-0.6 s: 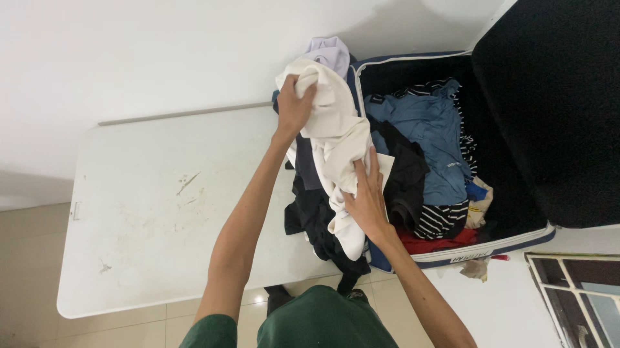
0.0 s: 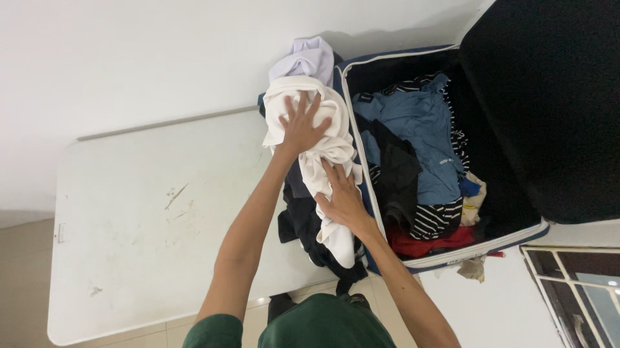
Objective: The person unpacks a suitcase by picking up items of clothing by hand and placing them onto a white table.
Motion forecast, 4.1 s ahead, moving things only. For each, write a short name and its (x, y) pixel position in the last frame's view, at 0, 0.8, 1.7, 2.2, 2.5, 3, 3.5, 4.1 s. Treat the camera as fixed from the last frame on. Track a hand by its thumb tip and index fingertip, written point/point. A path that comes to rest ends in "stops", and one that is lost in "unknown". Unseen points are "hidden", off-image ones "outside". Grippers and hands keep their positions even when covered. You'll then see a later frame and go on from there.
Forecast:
white garment: (320, 155) (318, 154) (323, 162) (302, 146) stops
black garment: (397, 174) (397, 174) (397, 174) (394, 172) (393, 172) (426, 150) (382, 130) (285, 220)
left hand: (330, 122)/(318, 95) (304, 124)/(297, 103) (319, 146)/(315, 126) (336, 183)/(329, 167) (347, 187)/(339, 170) (347, 190)/(339, 172) (362, 207)/(326, 173) (233, 263)/(245, 249)
right hand: (317, 197)/(324, 159) (317, 179)/(328, 158) (344, 179)/(336, 146) (391, 168)/(403, 149) (397, 181)/(400, 168) (438, 132)/(439, 123) (431, 102)/(431, 84) (309, 191)/(307, 172)

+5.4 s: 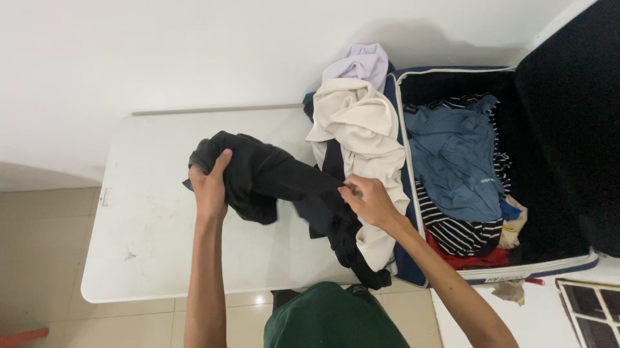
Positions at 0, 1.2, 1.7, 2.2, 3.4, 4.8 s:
black garment: (266, 177) (314, 164) (364, 105) (366, 110) (360, 104) (360, 104)
blue shirt: (455, 158) (455, 158) (455, 158) (455, 158) (455, 158) (498, 217)
left hand: (233, 149)/(236, 146) (262, 107)/(267, 103) (350, 103)/(340, 70) (356, 110)/(353, 70) (362, 160)/(365, 150) (422, 244)/(413, 231)
right hand: (338, 190)/(342, 189) (373, 200)/(365, 189) (384, 151)/(393, 124) (379, 130)/(385, 113) (432, 141)/(416, 134) (421, 234)/(421, 225)

